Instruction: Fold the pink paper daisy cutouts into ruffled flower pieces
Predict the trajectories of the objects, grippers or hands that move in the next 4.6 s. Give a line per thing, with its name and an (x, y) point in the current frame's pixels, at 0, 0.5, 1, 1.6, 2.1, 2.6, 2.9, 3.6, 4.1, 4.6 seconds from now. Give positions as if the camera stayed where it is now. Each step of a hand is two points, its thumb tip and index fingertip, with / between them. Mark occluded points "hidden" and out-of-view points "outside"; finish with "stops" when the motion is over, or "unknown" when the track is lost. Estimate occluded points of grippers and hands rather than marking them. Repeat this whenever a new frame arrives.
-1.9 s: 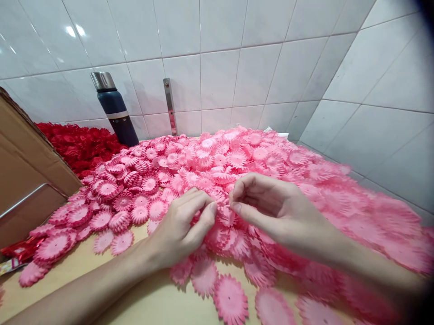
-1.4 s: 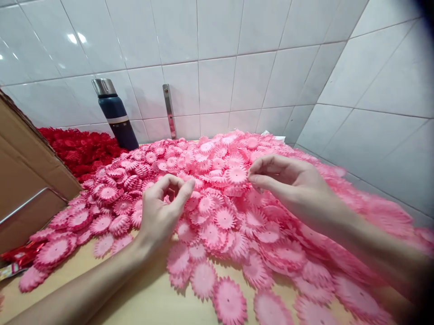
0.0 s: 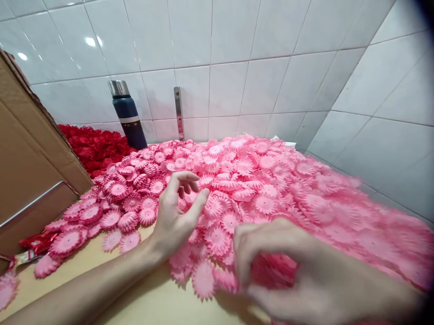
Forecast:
pink paper daisy stack: (226, 280) (228, 212) (230, 211) (232, 214) (233, 213) (232, 211) (233, 215) (234, 210) (232, 209) (230, 208)
left hand: (204, 190)/(200, 183) (235, 226)/(237, 202) (228, 223)/(237, 202) (228, 222)/(242, 206) (225, 223)/(237, 207) (227, 225)/(238, 198) (230, 227)/(247, 211) (238, 224)/(233, 202) (236, 227)/(229, 215) (233, 220)/(230, 226)
right hand: (247, 291)/(244, 298) (236, 224)/(241, 218) (236, 218)/(242, 214) (237, 222)/(243, 212) (237, 224)/(244, 213) (238, 221)/(243, 212) (239, 215)/(245, 214) (243, 217)/(251, 215) (240, 215)/(245, 217) (236, 218)/(245, 215)

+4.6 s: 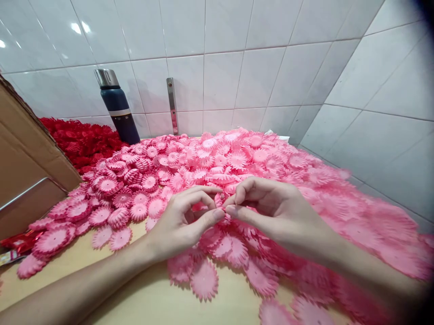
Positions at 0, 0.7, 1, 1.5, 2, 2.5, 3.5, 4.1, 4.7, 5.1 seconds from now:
pink paper daisy stack: (221, 201) (220, 200) (220, 202) (224, 207) (224, 210) (224, 210) (226, 203) (220, 210) (220, 199) (219, 203)
left hand: (224, 213)/(221, 219) (224, 211)/(217, 213) (221, 211)/(216, 200) (221, 216)/(226, 200) (221, 218)/(229, 199) (222, 220)/(230, 200) (215, 208)/(225, 206) (227, 227)/(233, 199) (216, 198)/(201, 197) (221, 214)/(218, 202)
right hand: (226, 211)/(236, 209) (226, 218)/(234, 211) (228, 210)/(234, 203) (227, 210)/(234, 201) (228, 211)/(234, 203) (226, 211)/(233, 203) (230, 208)/(243, 202) (227, 217)/(238, 210) (233, 205)/(242, 201) (224, 218)/(227, 207)

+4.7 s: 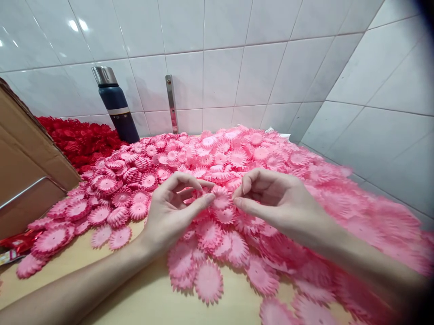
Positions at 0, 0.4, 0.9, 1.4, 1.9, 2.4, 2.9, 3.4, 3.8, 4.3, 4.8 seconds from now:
pink paper daisy stack: (220, 198) (219, 201) (224, 203) (223, 202) (222, 201) (221, 199) (224, 202) (197, 192) (221, 198) stops
pink paper daisy cutout: hidden hidden hidden hidden hidden hidden hidden (231, 185) (237, 193) (234, 193) hidden
left hand: (215, 197)/(200, 196) (221, 213)/(217, 200) (222, 211)/(226, 212) (220, 207)/(223, 210) (219, 206)/(223, 211) (216, 203)/(220, 208) (221, 207)/(225, 211) (209, 191)/(212, 193) (218, 205)/(226, 206) (216, 206)/(225, 206) (218, 211)/(224, 204)
right hand: (233, 203)/(242, 199) (224, 216)/(226, 205) (226, 222)/(232, 209) (227, 217)/(235, 209) (227, 209)/(235, 209) (235, 207)/(246, 203) (228, 212)/(239, 210) (240, 189)/(242, 188) (231, 205)/(237, 188) (231, 202)/(236, 186) (228, 207)/(242, 201)

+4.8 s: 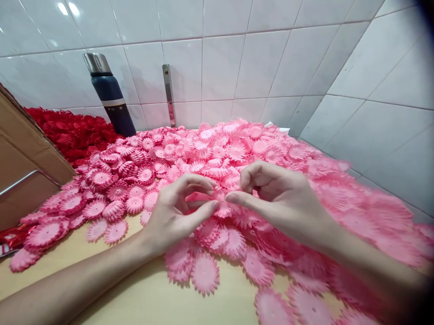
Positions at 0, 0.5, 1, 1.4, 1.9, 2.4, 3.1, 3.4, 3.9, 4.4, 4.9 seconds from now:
pink paper daisy stack: (218, 194) (220, 198) (212, 191) (205, 187) (209, 193) (216, 187) (218, 190) (219, 194) (224, 193) (219, 188) (214, 198)
pink paper daisy cutout: hidden hidden (228, 193) (261, 154) hidden hidden hidden hidden hidden hidden hidden
left hand: (216, 205)/(221, 197) (217, 200)/(222, 202) (215, 200)/(219, 198) (203, 186)/(207, 185) (210, 194)/(214, 190) (215, 201)/(221, 179) (218, 205)/(222, 188) (218, 206)/(227, 192) (228, 222)/(237, 193) (214, 199)/(214, 187) (219, 215)/(221, 191)
right hand: (226, 200)/(240, 194) (226, 209)/(221, 204) (239, 196)/(239, 191) (260, 157)/(272, 154) (247, 173)/(254, 182) (228, 200)/(213, 187) (225, 202)/(226, 180) (225, 204)/(224, 185) (226, 203)/(232, 194) (236, 185)/(236, 188) (221, 204)/(221, 186)

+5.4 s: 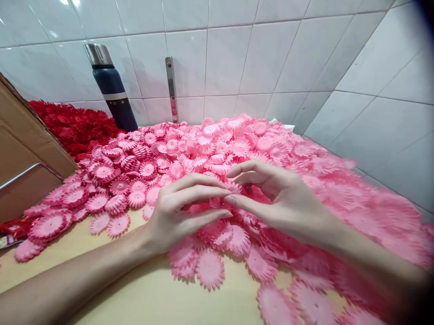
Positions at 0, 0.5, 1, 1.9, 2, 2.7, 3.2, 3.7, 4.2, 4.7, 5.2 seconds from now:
pink paper daisy stack: (227, 195) (218, 192) (202, 175) (216, 195) (222, 192) (221, 190) (224, 192) (220, 186) (222, 189) (224, 188) (226, 190)
left hand: (230, 215)/(241, 199) (228, 209)/(235, 184) (214, 189)/(192, 162) (215, 197)/(224, 188) (222, 204)/(228, 188) (222, 204)/(229, 178) (219, 208)/(228, 179) (219, 198)/(221, 172) (222, 202)/(224, 176) (222, 197)/(221, 179) (225, 202)/(219, 188)
right hand: (227, 200)/(227, 180) (230, 192)/(236, 174) (252, 160)/(261, 149) (235, 213)/(229, 210) (235, 199)/(234, 191) (227, 207)/(234, 187) (233, 189)/(236, 178) (233, 202)/(233, 192) (233, 206)/(234, 196) (241, 195)/(243, 189) (232, 198)/(235, 192)

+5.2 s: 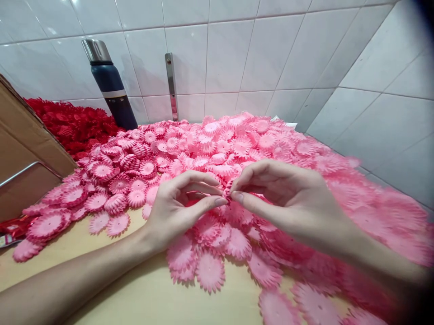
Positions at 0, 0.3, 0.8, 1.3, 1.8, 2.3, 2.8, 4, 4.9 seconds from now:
left hand: (227, 201)/(220, 188) (227, 202)/(220, 188) (229, 208)/(222, 189) (226, 204)/(219, 187) (227, 207)/(219, 188) (227, 206)/(218, 187) (228, 208)/(219, 186) (233, 209)/(219, 184) (226, 202)/(221, 183)
right hand: (234, 197)/(237, 191) (235, 198)/(238, 190) (233, 203)/(233, 197) (234, 201)/(236, 196) (228, 207)/(231, 196) (229, 201)/(232, 193) (228, 205)/(233, 194) (228, 206)/(232, 193) (229, 202)/(234, 190)

